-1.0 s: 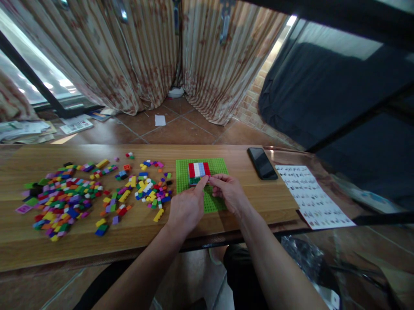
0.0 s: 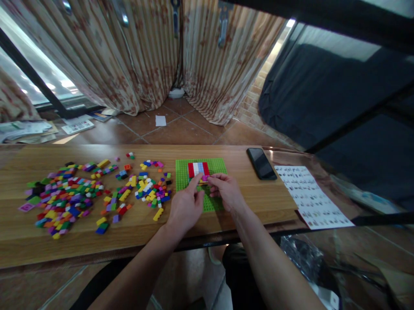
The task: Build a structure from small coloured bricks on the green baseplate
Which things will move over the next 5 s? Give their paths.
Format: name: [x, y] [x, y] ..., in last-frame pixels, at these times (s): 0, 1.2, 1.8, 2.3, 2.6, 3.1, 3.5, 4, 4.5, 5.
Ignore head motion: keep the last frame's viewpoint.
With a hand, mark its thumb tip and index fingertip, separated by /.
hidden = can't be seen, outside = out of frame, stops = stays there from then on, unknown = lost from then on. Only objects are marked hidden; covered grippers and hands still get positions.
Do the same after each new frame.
long yellow brick: [158, 214] [158, 214] [158, 214] [156, 220] [170, 198] [186, 182] [189, 181] [194, 180] stops
left hand: [201, 192]/[202, 174] [190, 192]/[193, 179] [140, 166]/[142, 159] [142, 169]/[147, 163] [156, 174]/[161, 169] [183, 184]/[190, 185] [187, 183]/[190, 182] stops
right hand: [205, 177]/[210, 179] [208, 173]/[207, 175] [166, 206]/[163, 207] [155, 221]/[152, 224] [169, 200]/[165, 201] [190, 185]/[184, 182] [193, 183]/[188, 182] [217, 168]/[215, 169] [206, 172]/[209, 167] [199, 172]/[205, 166]

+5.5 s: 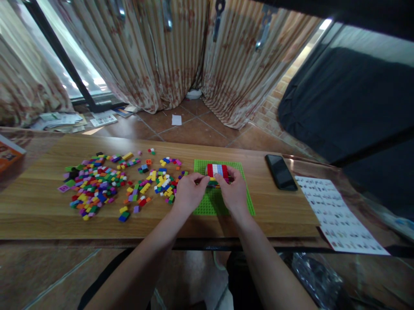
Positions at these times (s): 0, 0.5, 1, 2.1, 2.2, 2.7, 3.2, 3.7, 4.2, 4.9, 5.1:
small black brick: [181, 175] [181, 175] [181, 175] [181, 175] [181, 175] [181, 175] [183, 174] [192, 177] [204, 182] [215, 185] [226, 179]
left hand: [208, 178]/[209, 185] [207, 177]/[208, 184] [185, 164]/[187, 170] [166, 160]/[167, 164] [162, 159]/[163, 161] [152, 157]/[153, 157] [155, 159]/[157, 159] [192, 180]/[193, 179] [207, 182]/[207, 175] [216, 186]/[216, 177] [207, 178]/[207, 174]
right hand: [217, 173]/[222, 167] [224, 170]/[225, 169] [236, 169]/[232, 168] [188, 195]/[185, 196] [190, 195]/[188, 195] [191, 189]/[185, 188] [186, 183]/[183, 184] [193, 183]/[190, 180] [207, 187]/[202, 180] [216, 190]/[212, 184] [223, 184]/[222, 180]

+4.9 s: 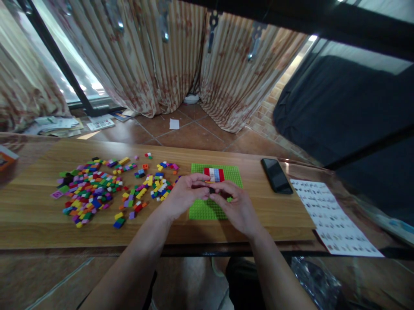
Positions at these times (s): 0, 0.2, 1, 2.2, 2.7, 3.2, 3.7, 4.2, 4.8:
small black brick: [212, 189] [222, 184] [216, 184] stops
left hand: [213, 191]/[213, 181] [204, 183]/[204, 179] [209, 185]/[206, 175] [209, 187]/[207, 176] [208, 187]/[208, 177] [207, 187]/[205, 177] [203, 185]/[200, 175] [166, 164]/[163, 158] [83, 164]/[73, 159]
right hand: [212, 194]/[209, 189] [220, 189]/[219, 185] [216, 187]/[214, 181] [217, 186]/[214, 182] [216, 188]/[214, 180] [219, 178]/[221, 172] [218, 180]/[220, 171] [225, 179]/[223, 173] [159, 203]/[153, 200]

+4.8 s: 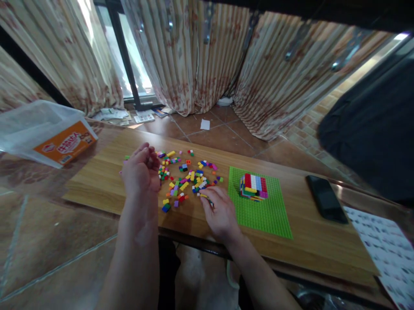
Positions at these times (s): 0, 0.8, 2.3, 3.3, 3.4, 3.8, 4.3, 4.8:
small yellow brick: hidden hidden [239, 182] [269, 191] [269, 191] [270, 191] [267, 189] [266, 189]
left hand: [152, 151]/[148, 146] [146, 153]/[145, 147] [230, 181]/[231, 178] [258, 191]/[248, 190] [258, 191]/[248, 190] [254, 189]/[246, 187] stops
right hand: [203, 197]/[197, 194] [191, 190]/[184, 186] [231, 187]/[226, 183] [258, 195]/[256, 191] [258, 195]/[257, 190] [262, 192]/[263, 188] [260, 186]/[263, 185] [257, 186]/[262, 185]

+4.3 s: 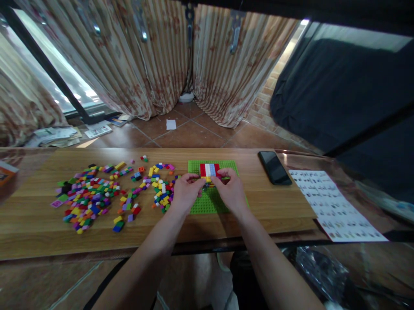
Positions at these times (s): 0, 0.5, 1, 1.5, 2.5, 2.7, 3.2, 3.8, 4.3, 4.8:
green baseplate with brick structure: [213, 186] [213, 186] [213, 186] [213, 186] [213, 186] [213, 186] [213, 186] [213, 186] [188, 171] [175, 180]
small yellow brick: [208, 179] [207, 179] [200, 176] stops
left hand: [207, 180]/[201, 178] [206, 178]/[201, 177] [189, 184]/[191, 184] [180, 185]/[181, 185] [178, 184]/[180, 186] [175, 183]/[179, 186] [156, 175]/[161, 175] [142, 173]/[148, 174] [127, 174]/[134, 176] [123, 169]/[129, 169]
right hand: [212, 176]/[217, 174] [210, 177]/[216, 174] [208, 184]/[202, 163] [219, 169]/[230, 162] [219, 179]/[228, 173] [219, 181]/[226, 175] [187, 202]/[201, 176] [216, 180]/[225, 167] [195, 166]/[200, 155] [187, 170]/[191, 158]

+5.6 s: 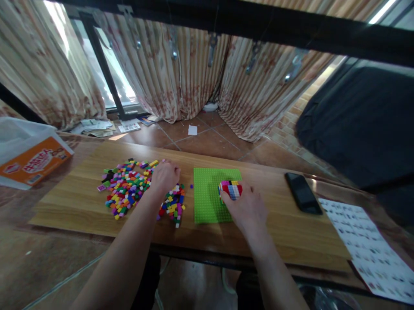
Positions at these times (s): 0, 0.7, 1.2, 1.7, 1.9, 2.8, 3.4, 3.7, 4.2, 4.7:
small blue brick: hidden hidden hidden hidden [184, 200] [186, 197] [195, 186] [204, 186] [222, 188] [231, 188]
small purple brick: [191, 186] [191, 186] [194, 184] [186, 193] hidden hidden hidden hidden hidden hidden
left hand: [178, 169]/[178, 174] [171, 177]/[176, 179] [153, 172]/[157, 174] [155, 173]/[158, 180] [158, 174]/[159, 182] [165, 175]/[165, 183] [195, 181]/[199, 182] [206, 184]/[206, 178] [224, 188]/[224, 180] [232, 189]/[232, 180]
right hand: [224, 190]/[238, 185] [200, 194]/[194, 191] [192, 185]/[187, 186] [183, 197]/[181, 196] [183, 202]/[182, 199] [189, 202]/[184, 194] [197, 191]/[191, 185] [202, 190]/[202, 182] [221, 194]/[220, 186] [231, 195]/[228, 185]

